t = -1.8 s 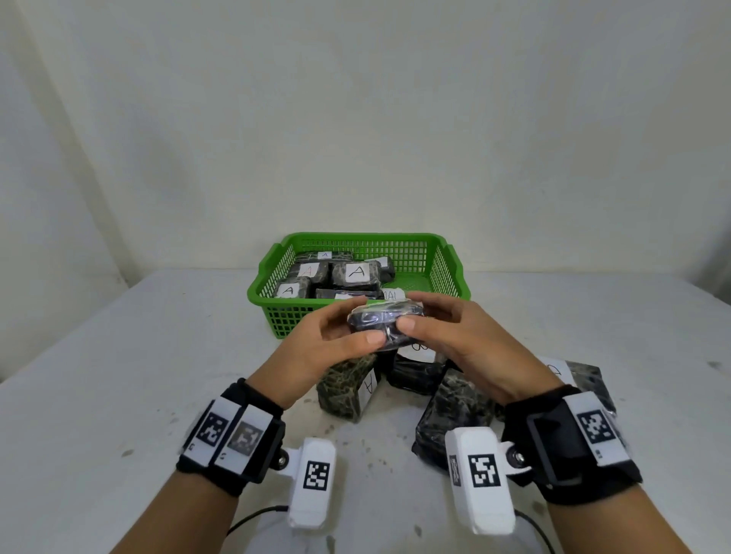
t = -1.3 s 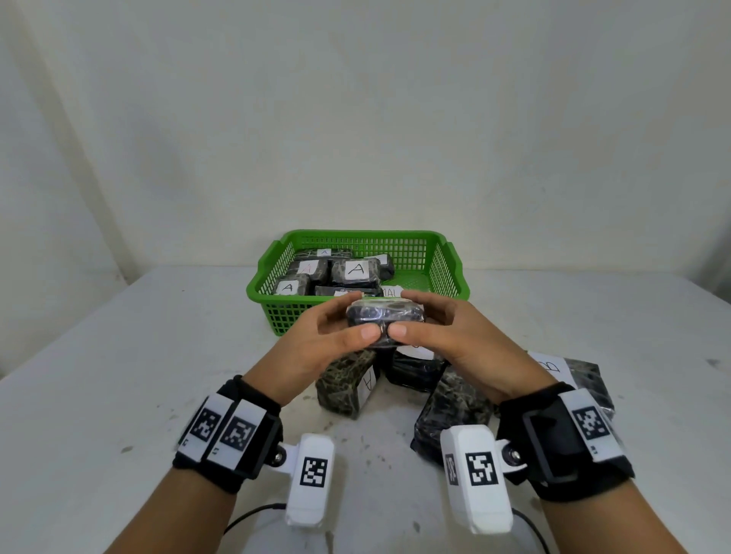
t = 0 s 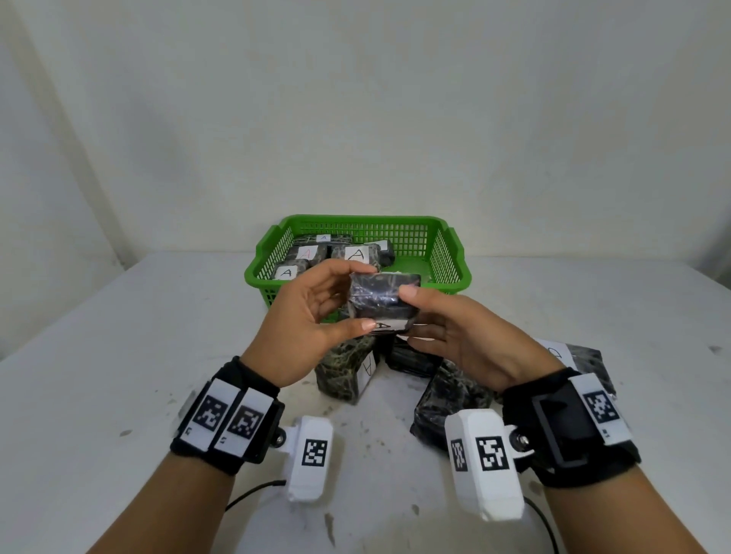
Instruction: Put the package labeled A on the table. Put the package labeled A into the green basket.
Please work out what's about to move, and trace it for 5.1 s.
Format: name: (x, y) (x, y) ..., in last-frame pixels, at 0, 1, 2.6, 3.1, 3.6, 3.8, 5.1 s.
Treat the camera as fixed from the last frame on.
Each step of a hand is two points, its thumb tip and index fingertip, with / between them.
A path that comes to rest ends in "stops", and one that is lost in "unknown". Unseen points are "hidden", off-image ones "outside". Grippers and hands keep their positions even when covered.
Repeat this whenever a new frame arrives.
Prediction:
dark plastic-wrapped package with white A label: (384, 302) (381, 308) (658, 291) (659, 305) stops
left hand: (372, 329)/(367, 275) (374, 319)/(374, 287) (633, 275)/(630, 281) (640, 290)/(646, 294) (627, 275)/(595, 267) (620, 255)/(581, 228) (345, 377)/(320, 375)
right hand: (401, 297)/(383, 305) (403, 316)/(394, 277) (677, 280)/(681, 293) (684, 304)/(696, 308) (693, 257)/(719, 259) (649, 244)/(684, 220) (361, 360)/(346, 330)

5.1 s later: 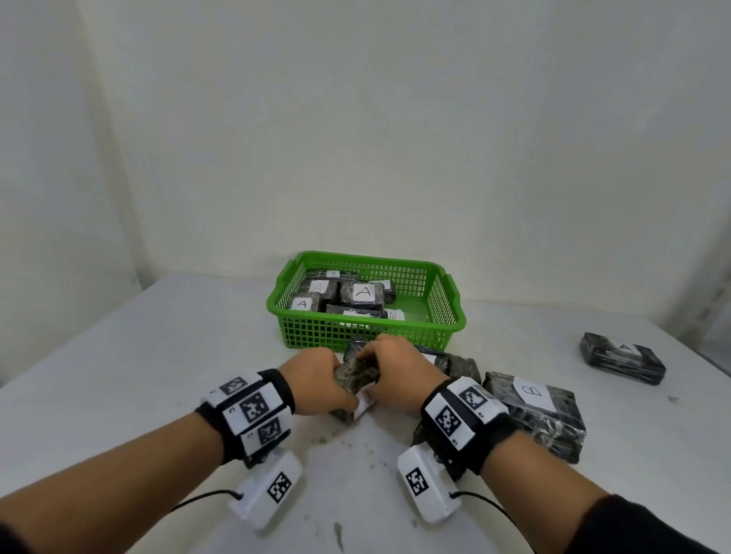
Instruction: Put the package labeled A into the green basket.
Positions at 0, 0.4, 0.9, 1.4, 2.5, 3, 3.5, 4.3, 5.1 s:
small olive mottled package with white A label: (355, 384) (350, 341) (344, 338) (357, 351) (359, 346) (359, 345) stops
left hand: (356, 402)/(333, 400) (333, 343)/(333, 324) (327, 340)/(335, 327) (341, 345)/(347, 333) (350, 376)/(351, 324) (348, 373)/(350, 322) (347, 372)/(348, 322) (344, 370)/(349, 324) (349, 371)/(345, 305)
right hand: (368, 388)/(355, 360) (345, 343)/(355, 326) (345, 340)/(352, 318) (349, 346)/(357, 330) (355, 344)/(354, 335) (356, 345)/(353, 336) (357, 346)/(358, 330) (353, 343)/(356, 328) (359, 347)/(362, 317)

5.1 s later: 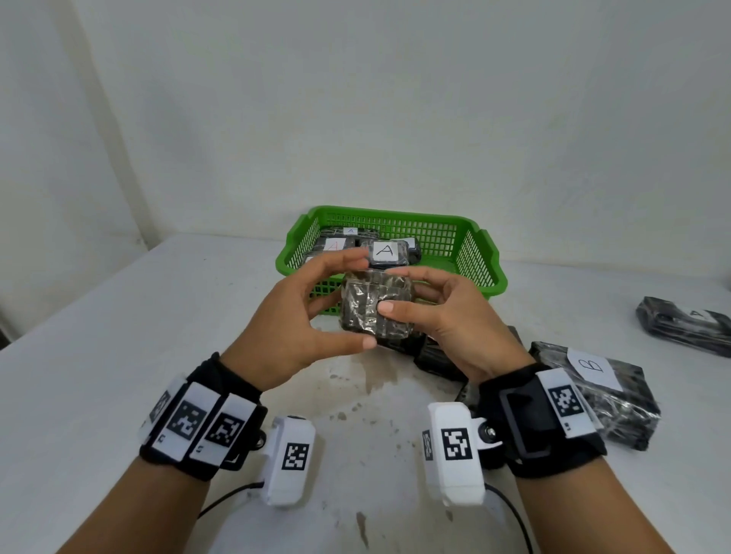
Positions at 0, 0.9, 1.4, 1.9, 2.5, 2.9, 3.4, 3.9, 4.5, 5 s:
small olive mottled package with white A label: (377, 306) (375, 314) (371, 305) (357, 292) (370, 309) (370, 304) (374, 313) (359, 305) (361, 301) (373, 310)
left hand: (372, 340)/(366, 261) (367, 346)/(371, 289) (370, 341)/(371, 277) (366, 327)/(359, 272) (369, 333)/(360, 276) (370, 332)/(353, 279) (371, 340)/(373, 289) (360, 325)/(361, 277) (358, 316)/(355, 266) (370, 336)/(373, 282)
right hand: (382, 312)/(386, 276) (361, 314)/(370, 300) (383, 306)/(385, 283) (360, 294)/(374, 274) (369, 287)/(368, 270) (371, 306)/(369, 293) (367, 307)/(368, 289) (388, 275)/(366, 295) (374, 297)/(382, 259) (366, 300)/(364, 288)

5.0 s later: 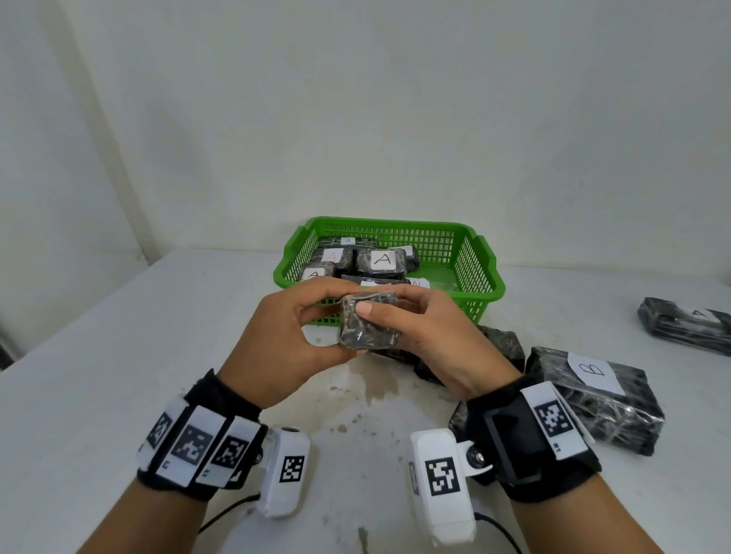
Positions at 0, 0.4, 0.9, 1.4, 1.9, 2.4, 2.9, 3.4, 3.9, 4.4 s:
small olive mottled package with white A label: (369, 321) (361, 315) (367, 308) (374, 318) (404, 281) (442, 259) (431, 282) (422, 285) (434, 287) (436, 286)
left hand: (366, 347)/(368, 293) (356, 338)/(362, 285) (355, 348)/(360, 266) (354, 317)/(353, 282) (379, 276)/(373, 274) (329, 246)/(303, 230) (311, 256)/(301, 259) (300, 255)/(297, 262) (293, 257)/(293, 258) (341, 243)/(332, 208)
right hand: (362, 311)/(360, 299) (364, 323)/(369, 279) (382, 297)/(377, 278) (373, 309)/(367, 279) (419, 269)/(410, 276) (443, 247)/(455, 258) (432, 269)/(454, 280) (427, 286)/(446, 284) (431, 280)/(450, 277) (457, 255)/(469, 236)

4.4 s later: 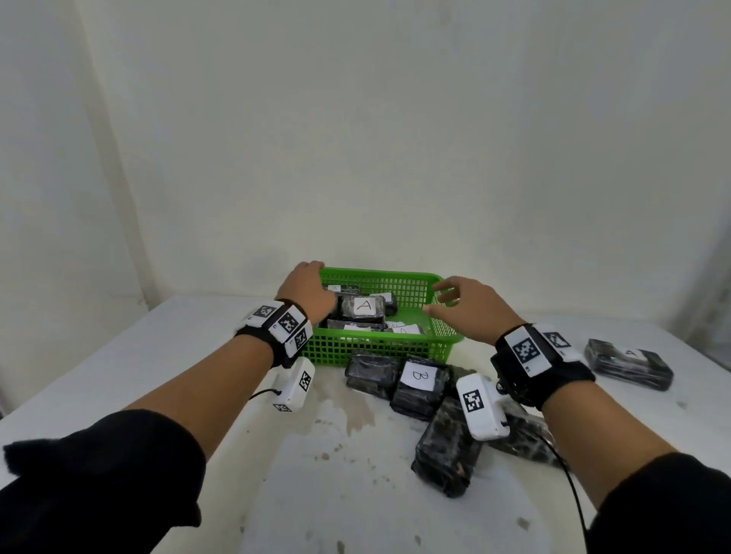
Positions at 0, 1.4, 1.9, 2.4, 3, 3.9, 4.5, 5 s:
larger black wrapped package with cream A label: (448, 447) (417, 353) (387, 337) (381, 337) (384, 346) (387, 344) (379, 343) (384, 347)
left hand: (328, 293)/(321, 263) (416, 363)/(413, 344) (373, 337)/(373, 328) (367, 339)/(364, 326) (372, 349)/(367, 325) (380, 360)/(373, 317) (367, 354)/(367, 320) (374, 372)/(372, 318)
right hand: (423, 305)/(434, 288) (427, 354)/(426, 333) (403, 338)/(404, 326) (395, 340)/(397, 320) (395, 342)/(407, 324) (401, 344)/(400, 337) (395, 352)/(401, 326) (400, 344)/(397, 336)

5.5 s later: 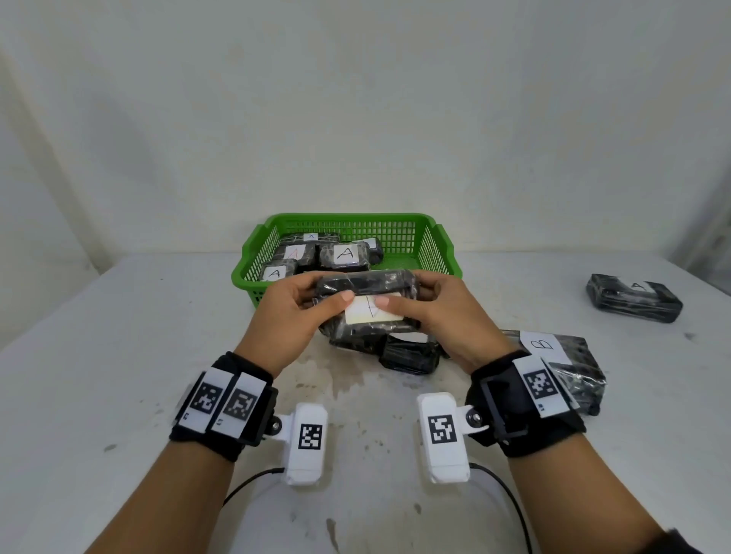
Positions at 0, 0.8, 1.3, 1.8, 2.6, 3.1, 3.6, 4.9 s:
larger black wrapped package with cream A label: (368, 302) (366, 284) (364, 300) (365, 298) (362, 290) (366, 290) (367, 282) (317, 215)
left hand: (346, 294)/(349, 276) (355, 312)/(346, 270) (358, 302)/(354, 270) (359, 312)/(348, 264) (355, 314)/(351, 262) (364, 319)/(346, 260) (366, 317)/(339, 253) (275, 214)/(267, 213)
right hand: (378, 303)/(380, 282) (389, 277)/(364, 280) (373, 291)/(372, 269) (367, 302)/(374, 267) (378, 271)/(368, 286) (367, 311)/(374, 266) (368, 310)/(377, 256) (332, 208)/(338, 213)

